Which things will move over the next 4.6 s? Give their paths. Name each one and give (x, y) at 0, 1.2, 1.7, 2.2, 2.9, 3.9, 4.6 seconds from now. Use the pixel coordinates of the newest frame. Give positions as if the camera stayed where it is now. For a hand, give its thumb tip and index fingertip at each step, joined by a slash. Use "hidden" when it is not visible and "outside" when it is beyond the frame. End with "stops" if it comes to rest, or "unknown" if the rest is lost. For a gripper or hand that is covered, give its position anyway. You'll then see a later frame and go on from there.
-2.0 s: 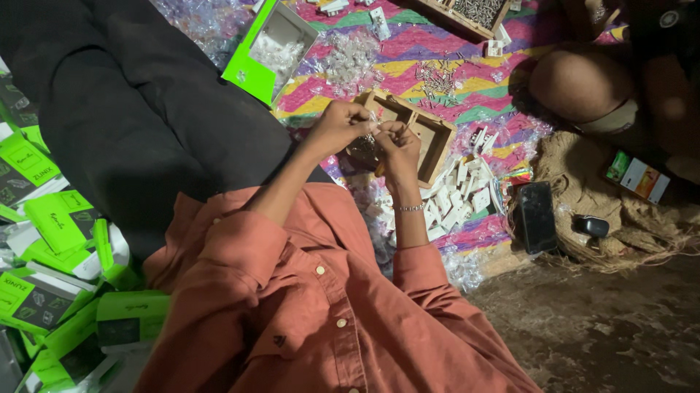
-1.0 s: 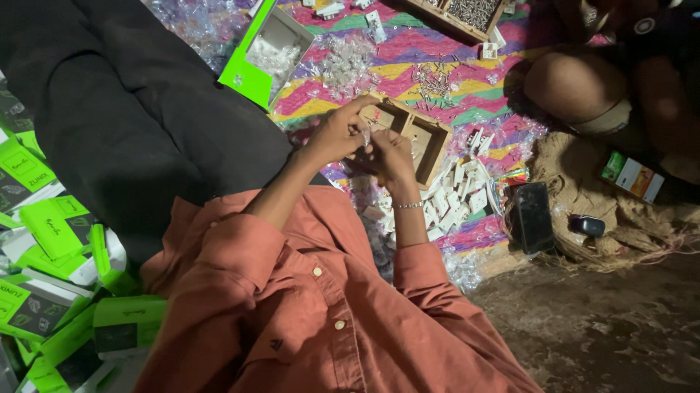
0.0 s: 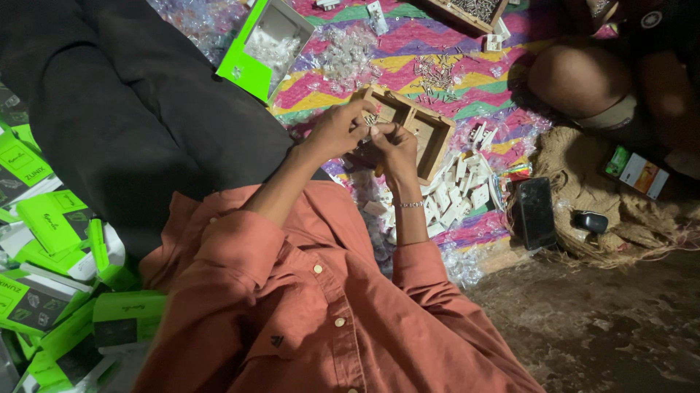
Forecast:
left hand: (367, 131)/(372, 112) (369, 126)/(372, 125) (365, 129)/(372, 120) (375, 130)/(377, 126) (371, 138)/(368, 135) (368, 137)/(366, 142) (356, 136)/(372, 132)
right hand: (374, 130)/(373, 133) (375, 134)/(370, 111) (372, 130)/(368, 120) (424, 85)/(422, 81) (382, 124)/(384, 125) (399, 108)/(395, 114) (480, 141)/(475, 152)

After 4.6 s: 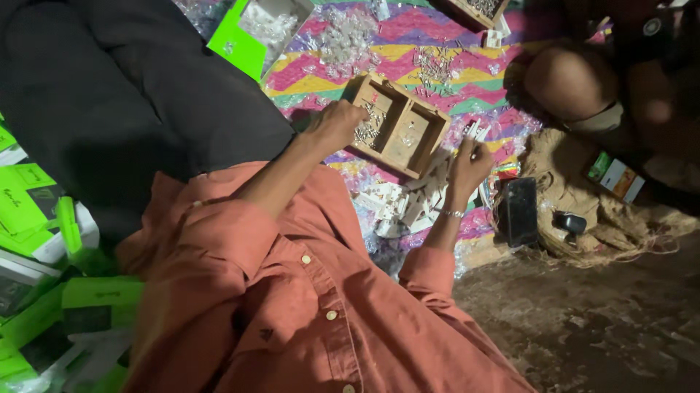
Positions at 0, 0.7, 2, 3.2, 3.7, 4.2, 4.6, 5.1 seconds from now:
small clear plastic pouch: hidden hidden (360, 110) (359, 102) (362, 113) (360, 117) (476, 66) (373, 110)
left hand: (348, 125)/(365, 121) (332, 95)/(338, 87) (360, 110)/(356, 113) (359, 107)/(353, 105) (358, 115)/(361, 105) (356, 115)/(356, 108) (372, 142)/(374, 139) (365, 132)/(364, 131)
right hand: (470, 137)/(465, 149) (460, 131)/(460, 129) (359, 117)/(361, 115) (385, 112)/(377, 103) (367, 116)/(357, 107) (361, 121)/(355, 112) (466, 73)/(462, 70) (389, 101)/(386, 113)

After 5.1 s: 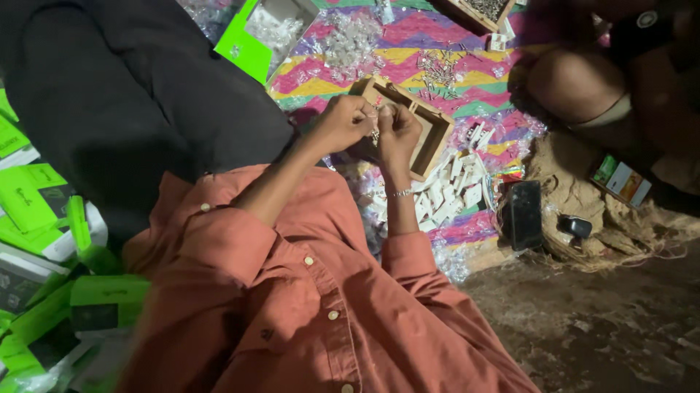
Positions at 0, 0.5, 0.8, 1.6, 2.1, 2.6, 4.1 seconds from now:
small clear plastic pouch: (377, 112) (526, 137) (500, 131) hidden hidden hidden hidden
left hand: (369, 134)/(368, 134) (371, 124)/(373, 111) (359, 127)/(375, 113) (338, 108)/(338, 103) (342, 95)/(333, 90) (358, 84)/(360, 79) (360, 90)/(361, 91)
right hand: (393, 104)/(390, 115) (521, 135)/(508, 150) (501, 132)/(486, 148) (410, 100)/(420, 94) (333, 71)/(347, 69) (364, 70)/(363, 70) (377, 87)/(366, 95)

